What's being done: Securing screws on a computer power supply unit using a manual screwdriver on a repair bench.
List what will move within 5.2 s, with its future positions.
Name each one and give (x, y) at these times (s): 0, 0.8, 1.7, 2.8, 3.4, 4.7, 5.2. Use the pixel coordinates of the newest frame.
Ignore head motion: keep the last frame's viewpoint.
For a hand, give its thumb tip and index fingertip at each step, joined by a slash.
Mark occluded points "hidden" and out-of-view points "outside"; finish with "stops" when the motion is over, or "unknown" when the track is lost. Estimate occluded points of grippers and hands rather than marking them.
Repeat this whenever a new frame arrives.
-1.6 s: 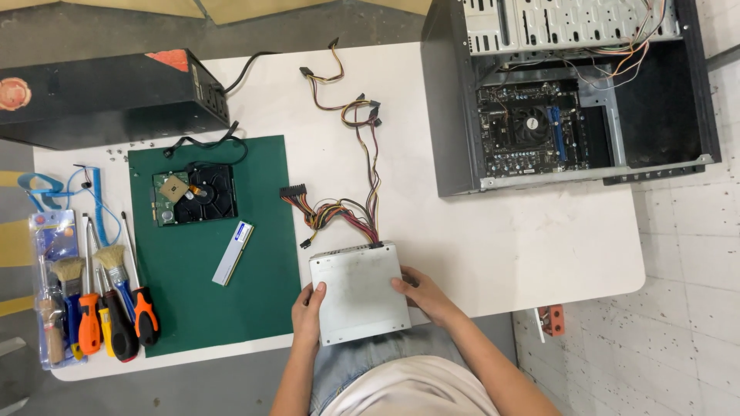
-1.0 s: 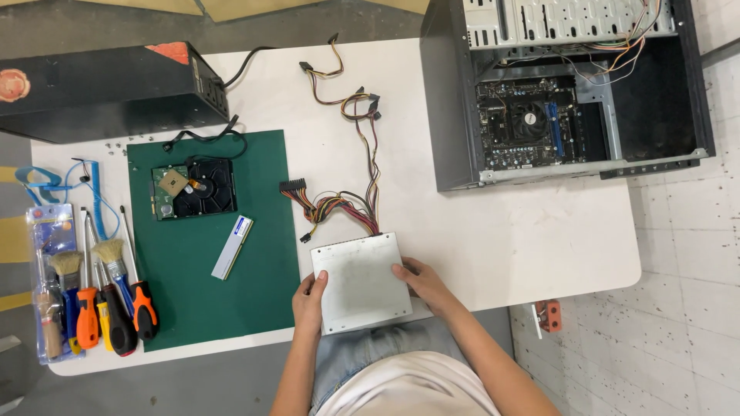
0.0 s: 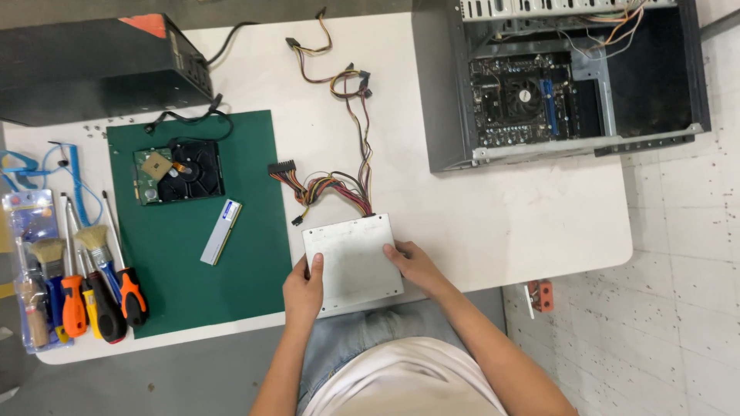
long orange and black screwdriver: (124, 269) (124, 269) (124, 269) (124, 269) (124, 269) (238, 290) (355, 296)
small metal screw: hidden hidden hidden hidden hidden (157, 214) (253, 237)
left hand: (319, 254)/(308, 260) (315, 249)/(309, 250) (294, 233)/(302, 225) (323, 294)/(319, 287) (77, 211)/(82, 196) (148, 212)/(158, 211) (238, 237)/(251, 234)
right hand: (380, 238)/(394, 243) (382, 235)/(391, 240) (382, 212)/(386, 215) (378, 259)/(365, 244) (164, 302)/(156, 295) (249, 316)/(255, 296) (375, 327)/(373, 303)

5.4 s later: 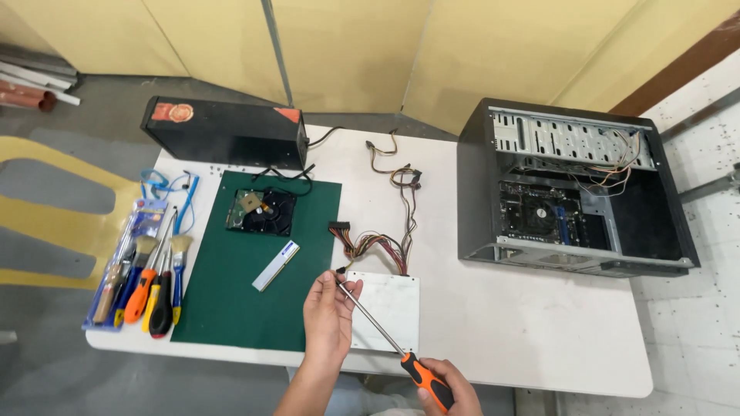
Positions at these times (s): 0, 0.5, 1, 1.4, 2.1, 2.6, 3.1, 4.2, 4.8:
long orange and black screwdriver: (402, 354) (414, 353) (420, 349) (501, 305) (465, 278) (443, 291) (443, 269) (445, 262) (446, 259)
small metal screw: (338, 282) (332, 286) (333, 284) (400, 276) (419, 282) (418, 283) (419, 286) hidden hidden
left hand: (327, 275)/(335, 276) (324, 282)/(331, 286) (326, 282)/(329, 281) (394, 283)/(392, 268) (421, 346)/(417, 309) (419, 346)/(418, 308) (420, 346)/(418, 310) (448, 277)/(451, 250) (439, 264)/(445, 225)
right hand: (419, 383)/(418, 363) (434, 386)/(436, 359) (463, 383)/(462, 370) (581, 325)/(558, 313) (478, 276)/(499, 261) (439, 304)/(457, 286) (442, 275)/(441, 255) (429, 266)/(460, 251) (464, 270)/(459, 251)

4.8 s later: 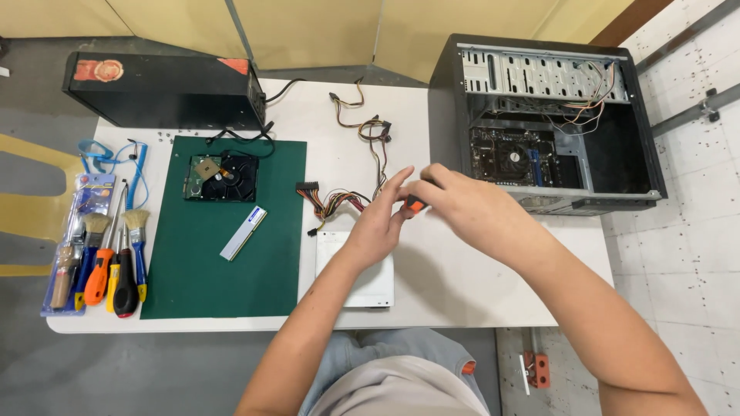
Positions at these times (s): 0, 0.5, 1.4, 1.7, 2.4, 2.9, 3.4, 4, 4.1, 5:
long orange and black screwdriver: (413, 206) (418, 213) (417, 218) (416, 214) (413, 212) (409, 222) (410, 219) stops
left hand: (408, 213)/(411, 170) (413, 223)/(425, 183) (408, 224)/(418, 193) (416, 232)/(423, 200) (406, 228)/(418, 200) (409, 237)/(421, 206) (421, 247)/(423, 205) (416, 223)/(415, 182) (407, 223)/(410, 178) (403, 218)/(414, 193)
right hand: (431, 214)/(424, 196) (432, 226)/(423, 202) (431, 229)/(430, 206) (407, 220)/(431, 201) (404, 218)/(433, 206) (403, 218)/(433, 206) (405, 218)/(437, 206) (430, 233)/(413, 210) (431, 221)/(423, 202) (420, 216)/(435, 200)

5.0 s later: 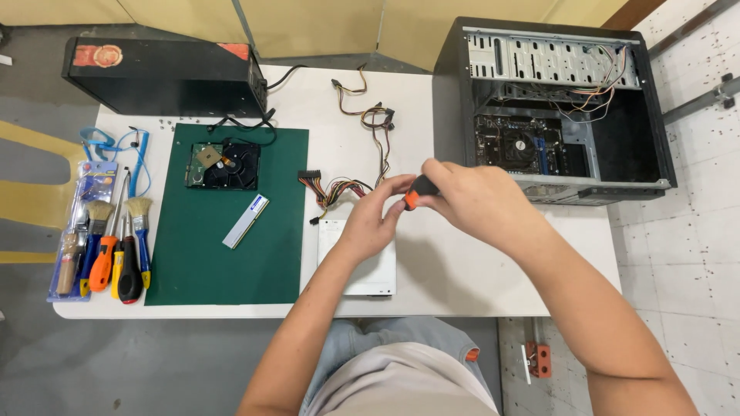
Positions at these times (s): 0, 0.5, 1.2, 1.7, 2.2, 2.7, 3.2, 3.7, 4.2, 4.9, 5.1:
left hand: (405, 203)/(416, 178) (422, 218)/(420, 167) (415, 209)/(418, 175) (414, 225)/(414, 162) (415, 224)/(413, 165) (369, 199)/(370, 165) (341, 230)/(339, 213) (340, 230)/(337, 219) (339, 229)/(335, 214) (336, 297)/(331, 260) (337, 299)/(332, 262)
right hand: (422, 201)/(437, 184) (406, 201)/(436, 184) (422, 212)/(417, 191) (408, 208)/(429, 186) (397, 192)/(434, 185) (411, 201)/(422, 180) (447, 208)/(428, 181) (419, 197)/(443, 175) (441, 205)/(425, 188) (444, 206)/(437, 182) (437, 223)/(429, 179)

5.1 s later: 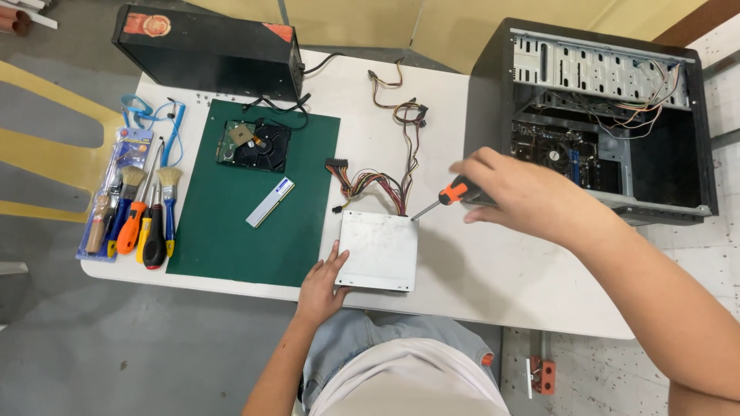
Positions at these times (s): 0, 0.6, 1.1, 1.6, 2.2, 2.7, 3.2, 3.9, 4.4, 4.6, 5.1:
long orange and black screwdriver: (446, 196) (442, 198) (443, 202) (444, 199) (490, 229) (483, 263) (475, 308) (462, 284) (459, 282) (459, 281) (448, 269)
small metal screw: hidden hidden hidden hidden hidden hidden hidden (350, 198) (348, 196) (349, 195) (333, 203)
left hand: (349, 288)/(349, 250) (349, 287)/(348, 250) (351, 288)/(349, 251) (286, 249)/(293, 231) (205, 125)/(212, 120) (236, 104)/(232, 102) (219, 94)/(213, 94) (332, 183)/(336, 180) (339, 193)/(343, 190) (342, 195)/(344, 191) (352, 215)/(359, 172)
right hand: (466, 221)/(462, 175) (455, 217)/(456, 173) (462, 213)/(472, 185) (477, 213)/(474, 180) (512, 225)/(537, 217) unknown

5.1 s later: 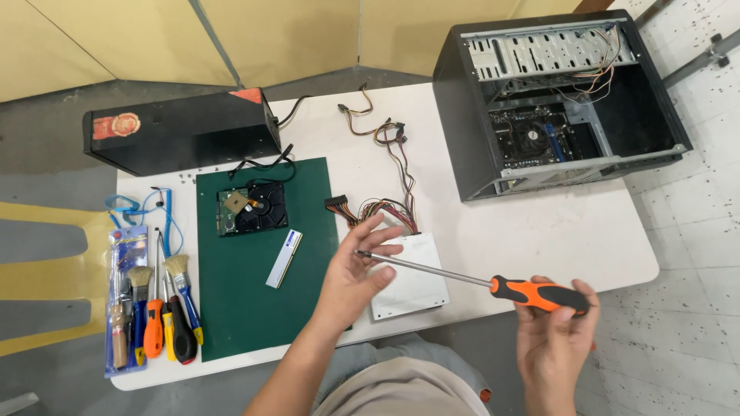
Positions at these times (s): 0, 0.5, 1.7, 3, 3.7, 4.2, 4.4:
long orange and black screwdriver: (488, 284) (429, 258) (383, 233) (375, 232) stops
small metal screw: (358, 253) (375, 247) (355, 253) hidden hidden hidden hidden
left hand: (390, 266)/(379, 220) (377, 263)/(365, 241) (379, 264)/(367, 244) (376, 241)/(382, 191) (388, 245)/(391, 207) (391, 249)/(394, 208) (391, 239)/(388, 204)
right hand: (570, 310)/(577, 283) (444, 273)/(472, 248) (386, 238)/(390, 203) (384, 243)/(387, 217) (376, 221)/(402, 211) (385, 228)/(399, 210) (368, 227)/(400, 206)

